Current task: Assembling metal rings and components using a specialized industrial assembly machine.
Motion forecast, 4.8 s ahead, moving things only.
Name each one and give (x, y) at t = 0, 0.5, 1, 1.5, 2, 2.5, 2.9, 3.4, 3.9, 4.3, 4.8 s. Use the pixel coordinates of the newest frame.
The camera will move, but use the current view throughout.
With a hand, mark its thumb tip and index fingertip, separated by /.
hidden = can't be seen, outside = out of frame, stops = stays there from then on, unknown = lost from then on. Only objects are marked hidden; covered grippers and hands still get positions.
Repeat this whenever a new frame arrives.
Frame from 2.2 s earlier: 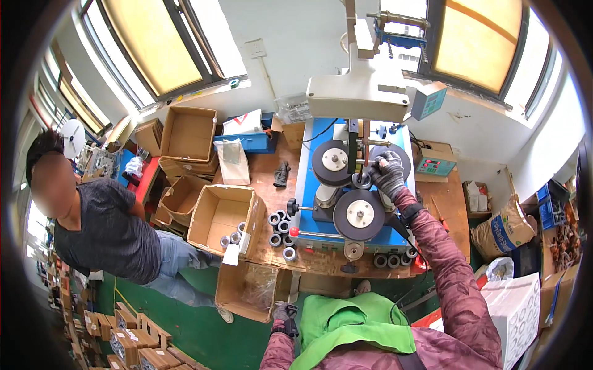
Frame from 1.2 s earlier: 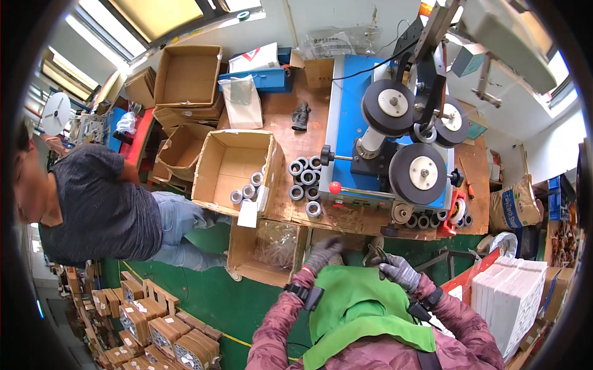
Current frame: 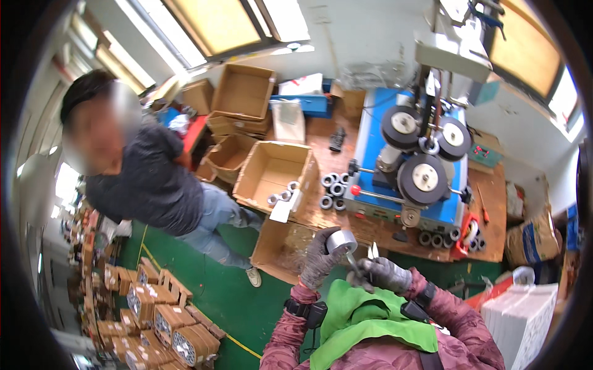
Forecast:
silver tape-wrapped metal ring: (341, 243) (344, 244) (362, 259) (331, 253) (255, 311) (278, 297) (285, 274) (283, 273) (307, 273) (324, 260) (340, 256)
small metal snips: (373, 253) (381, 241) (389, 229) (362, 239) (289, 230) (314, 226) (304, 272) (324, 255) hidden hidden hidden
left hand: (347, 248)/(339, 232) (349, 247)/(335, 229) (363, 264)/(355, 244) (331, 259)/(334, 248) (248, 312)/(252, 308) (273, 296)/(275, 294) (284, 273)/(285, 271) (279, 272)/(280, 270) (304, 270)/(307, 270) (322, 256)/(322, 254) (340, 253)/(341, 252)
right hand: (367, 263)/(351, 272) (364, 289)/(355, 286) (376, 236)/(366, 241) (348, 245)/(341, 247) (286, 242)/(290, 246) (311, 229)/(313, 225) (306, 267)/(307, 278) (322, 254)/(322, 260) (403, 246)/(402, 242) (414, 254)/(414, 250) (427, 276)/(427, 276)

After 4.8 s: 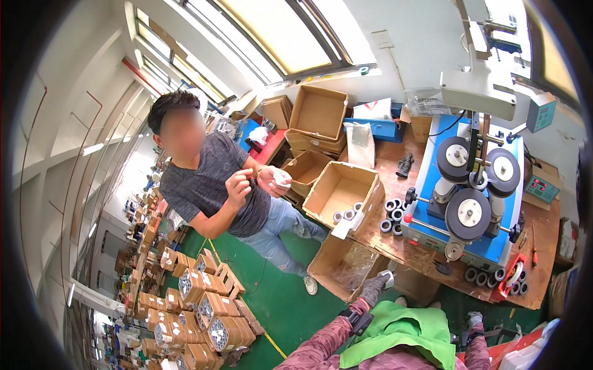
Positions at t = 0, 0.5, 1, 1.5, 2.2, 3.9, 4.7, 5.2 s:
silver tape-wrapped metal ring: (386, 278) (394, 277) (393, 282) (382, 283) (392, 285) (381, 285) (402, 271) (400, 274)
left hand: (386, 276)/(388, 275) (394, 274)/(396, 276) (393, 278)/(396, 279) (382, 277)/(384, 276) (393, 280)/(394, 277) (380, 283)/(379, 279) (402, 280)/(406, 271) (400, 278)/(405, 270)
right hand: (467, 315)/(467, 314) (465, 322)/(464, 322) (468, 326)/(468, 323) (492, 307)/(491, 307) (516, 299)/(519, 301) (477, 312)/(477, 315) (417, 281)/(424, 276) (417, 289)/(415, 286)

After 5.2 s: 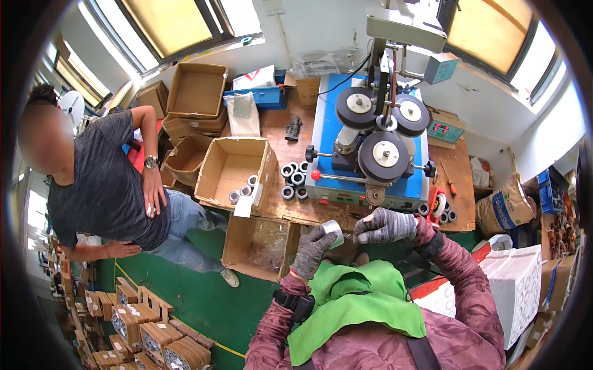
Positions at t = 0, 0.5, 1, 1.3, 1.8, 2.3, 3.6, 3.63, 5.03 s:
silver tape-wrapped metal ring: (332, 233) (339, 229) (352, 233) (363, 221) (351, 216) (351, 221) (365, 222) (366, 222) (345, 241)
left hand: (333, 237)/(335, 228) (340, 235)/(341, 226) (353, 236)/(343, 230) (362, 229)/(358, 216) (334, 214)/(347, 211) (334, 220)/(345, 216) (353, 229)/(347, 226) (356, 229)/(349, 226) (348, 248)/(344, 235)
right hand: (362, 241)/(357, 240) (354, 233)/(358, 227) (354, 234)/(352, 215) (358, 224)/(356, 209) (376, 220)/(372, 208) (367, 219)/(369, 217) (370, 235)/(368, 208) (371, 233)/(369, 207) (428, 225)/(434, 225)

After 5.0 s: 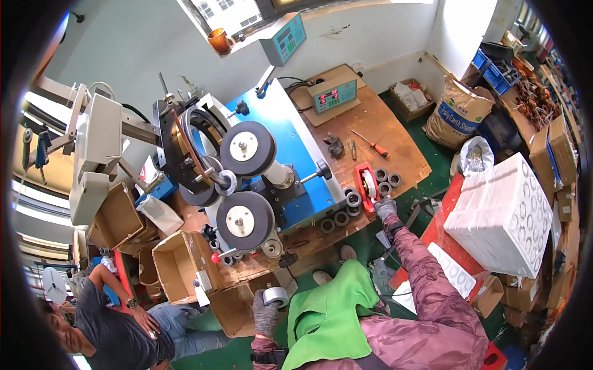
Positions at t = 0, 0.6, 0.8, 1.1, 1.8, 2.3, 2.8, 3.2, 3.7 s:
silver tape-wrapped metal ring: (275, 297) (276, 299) (277, 299) (280, 303) (300, 285) (278, 291) (244, 297) (187, 267) (200, 258)
left hand: (281, 302)/(272, 292) (280, 303)/(272, 294) (280, 302)/(271, 292) (285, 306)/(276, 297) (304, 283)/(292, 279) (290, 290)/(279, 283) (250, 299)/(248, 287) (188, 266)/(188, 263) (200, 258)/(197, 258)
right hand: (374, 203)/(381, 198) (375, 207)/(382, 208) (377, 213)/(383, 210) (364, 232)/(365, 232) (298, 285)/(301, 269) (281, 296)/(273, 283) (262, 303)/(260, 296) (374, 277)/(379, 280) (426, 314)/(431, 314)

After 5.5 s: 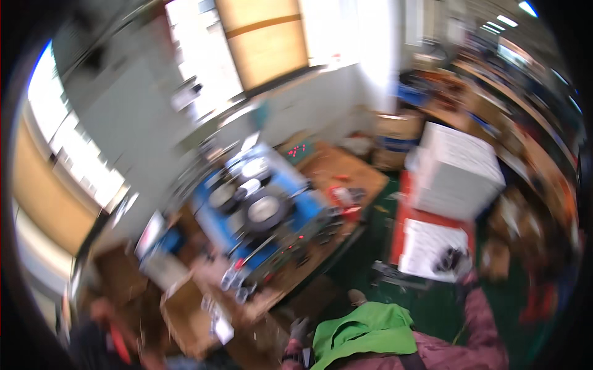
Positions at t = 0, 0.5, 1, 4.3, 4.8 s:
left hand: (307, 324)/(308, 323) (307, 340)/(311, 339) (303, 338)/(306, 337) (291, 320)/(297, 325) (288, 322)/(295, 324)
right hand: (462, 246)/(451, 247) (315, 308)/(313, 305) (371, 257)/(376, 261) (432, 318)/(435, 312) (347, 242)/(352, 244)

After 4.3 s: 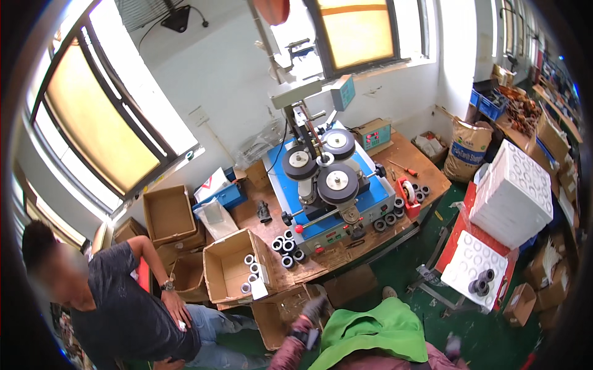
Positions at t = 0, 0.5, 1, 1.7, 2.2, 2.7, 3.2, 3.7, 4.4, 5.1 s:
left hand: (324, 295)/(327, 301) (320, 296)/(325, 301) (339, 281)/(344, 284) (316, 257)/(325, 258) (314, 254)/(323, 250) (315, 250)/(324, 248) (308, 253)/(314, 254) (318, 257)/(329, 256) (312, 280)/(318, 278) (326, 263)/(331, 266)
right hand: (447, 336)/(452, 332) (399, 232)/(402, 236) (416, 241)/(419, 245) (432, 243)/(434, 251) (441, 256)/(440, 263) (433, 264)/(434, 268) (420, 268)/(424, 267) (437, 261)/(438, 265) (417, 252)/(420, 253) (429, 263)/(431, 268)

